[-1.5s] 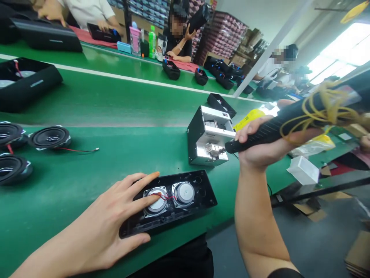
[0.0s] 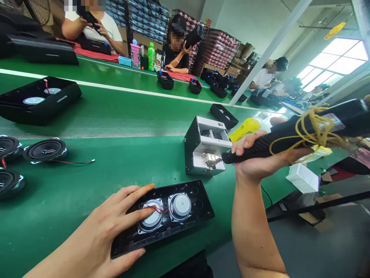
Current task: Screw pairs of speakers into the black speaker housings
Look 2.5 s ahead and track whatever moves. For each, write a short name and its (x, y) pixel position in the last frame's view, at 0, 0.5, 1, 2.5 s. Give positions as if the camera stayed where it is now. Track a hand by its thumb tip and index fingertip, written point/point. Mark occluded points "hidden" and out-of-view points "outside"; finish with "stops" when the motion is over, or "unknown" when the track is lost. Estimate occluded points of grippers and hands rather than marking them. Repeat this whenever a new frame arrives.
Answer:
black electric screwdriver with yellow bands: (298, 134) (303, 148) (301, 141) (190, 221)
black housing with two fitted speakers: (164, 215) (164, 213) (164, 215) (150, 222)
left hand: (137, 237)/(154, 212) (137, 238)/(153, 213) (139, 240)/(153, 212) (147, 253)/(155, 210)
right hand: (313, 142)/(259, 137) (324, 159)/(278, 137) (322, 150)/(265, 139) unknown

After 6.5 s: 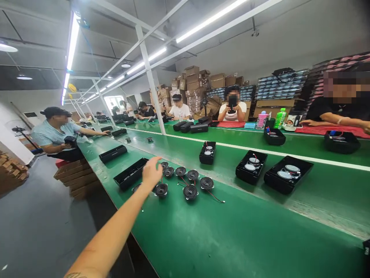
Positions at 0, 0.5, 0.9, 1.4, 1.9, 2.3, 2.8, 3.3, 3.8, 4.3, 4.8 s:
black speaker housing: (131, 174) (140, 168) (146, 164) (230, 263) outside stops
round speaker with red wire: (190, 192) (190, 192) (190, 192) (190, 192) (190, 192) (193, 190) (185, 203) (175, 218) (174, 215) (219, 249) (220, 268)
round speaker with red wire: (206, 184) (206, 184) (206, 184) (206, 184) (213, 185) (252, 206) (287, 230) (281, 237) (289, 243) outside outside

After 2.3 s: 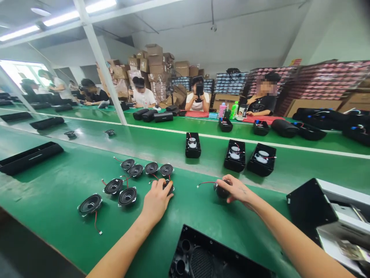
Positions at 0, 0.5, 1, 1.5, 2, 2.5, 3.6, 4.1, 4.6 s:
round speaker with red wire: (168, 188) (160, 204) (149, 227) (148, 224) (206, 253) (206, 267) (203, 263) stops
round speaker with red wire: (223, 189) (249, 203) (245, 210) (253, 215) (247, 271) outside outside stops
right hand: (216, 179)/(218, 183) (244, 204)/(247, 197) (243, 218)/(242, 213) (255, 219)/(248, 202) outside/(249, 258) outside/(240, 276) outside/(239, 271) outside/(238, 270) outside/(239, 273)

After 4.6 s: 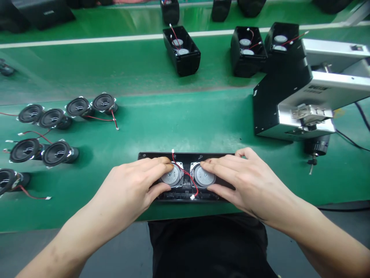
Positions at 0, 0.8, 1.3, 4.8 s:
black electric screwdriver with yellow bands: (317, 144) (317, 144) hidden (369, 60)
black speaker housing: (188, 177) (188, 177) (186, 177) (223, 168)
round speaker with red wire: (171, 175) (172, 175) (226, 163) (226, 163)
round speaker with red wire: (203, 175) (240, 167) stops
left hand: (171, 181)/(171, 169) (165, 184)/(170, 169) (185, 198)/(205, 172) (222, 182)/(236, 167)
right hand: (207, 180)/(202, 168) (231, 177)/(221, 160) unknown

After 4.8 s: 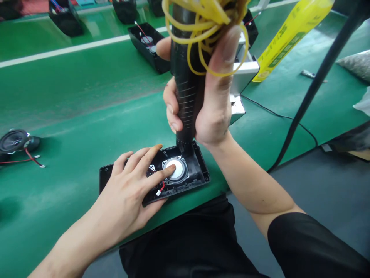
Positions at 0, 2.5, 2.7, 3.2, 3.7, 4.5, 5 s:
black electric screwdriver with yellow bands: (190, 58) (193, 66) (191, 66) hidden hidden hidden outside
black speaker housing: (155, 176) (155, 176) (155, 175) (155, 174) (153, 175) (161, 174) (167, 173)
left hand: (162, 189)/(173, 169) (162, 188)/(171, 170) (162, 188)/(171, 170) (161, 189)/(174, 170) (164, 186)/(177, 170) (172, 192)/(183, 173) (170, 198)/(182, 175)

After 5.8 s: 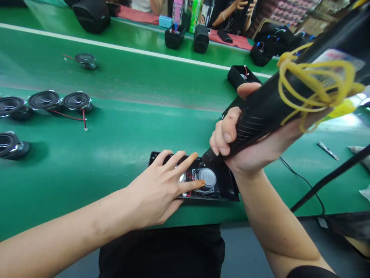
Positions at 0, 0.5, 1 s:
black electric screwdriver with yellow bands: (280, 97) (261, 105) (270, 111)

